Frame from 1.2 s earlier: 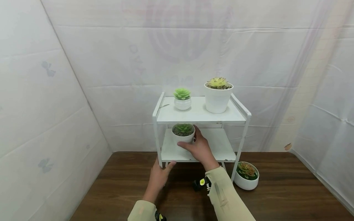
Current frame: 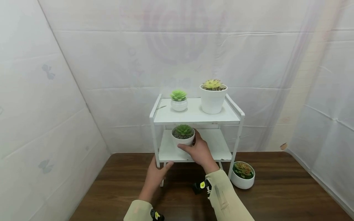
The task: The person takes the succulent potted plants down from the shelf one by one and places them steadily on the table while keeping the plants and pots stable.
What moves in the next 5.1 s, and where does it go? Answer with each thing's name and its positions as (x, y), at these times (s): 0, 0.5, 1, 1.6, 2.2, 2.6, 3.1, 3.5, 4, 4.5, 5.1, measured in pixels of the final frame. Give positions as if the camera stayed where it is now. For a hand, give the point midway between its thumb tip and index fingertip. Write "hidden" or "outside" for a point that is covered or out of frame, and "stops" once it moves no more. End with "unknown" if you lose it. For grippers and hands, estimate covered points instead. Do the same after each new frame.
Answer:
green succulent in tapered white pot with pebbles: (183, 136) (185, 138) (186, 139) (190, 142) (195, 145) (198, 147) (202, 150) (206, 153) (209, 156) (213, 160) (220, 165)
right hand: (181, 136) (182, 137) (183, 139) (187, 142) (192, 145) (195, 146) (198, 149) (202, 152) (206, 155) (210, 159) (218, 164)

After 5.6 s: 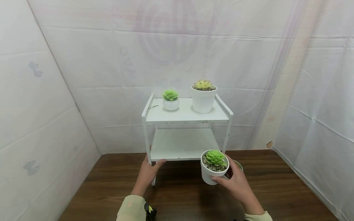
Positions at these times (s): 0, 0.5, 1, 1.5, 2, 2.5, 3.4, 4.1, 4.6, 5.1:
green succulent in tapered white pot with pebbles: (214, 166) (217, 169) (222, 173) (228, 178) (233, 183) (239, 186) (241, 189) (242, 190) (242, 194) (242, 194)
right hand: (212, 165) (215, 168) (219, 172) (226, 177) (232, 182) (237, 185) (240, 189) (240, 189) (243, 185) (242, 172)

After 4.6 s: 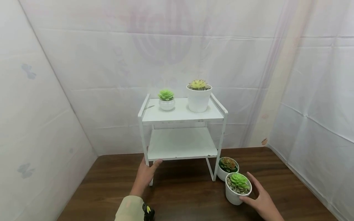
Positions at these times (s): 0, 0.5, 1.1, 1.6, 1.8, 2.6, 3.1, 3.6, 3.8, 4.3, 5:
right hand: (239, 182) (238, 169) (228, 158) (222, 147) (222, 139) (220, 114) (212, 111) stops

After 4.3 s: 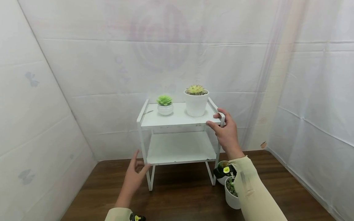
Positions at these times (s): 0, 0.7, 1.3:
left hand: (139, 156) (131, 142) (136, 136)

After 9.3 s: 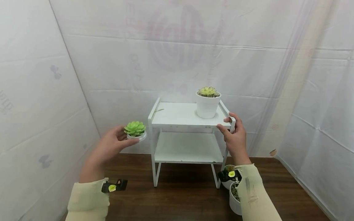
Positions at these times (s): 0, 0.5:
light green succulent in small round white pot: (136, 132) (137, 141)
left hand: (131, 133) (132, 142)

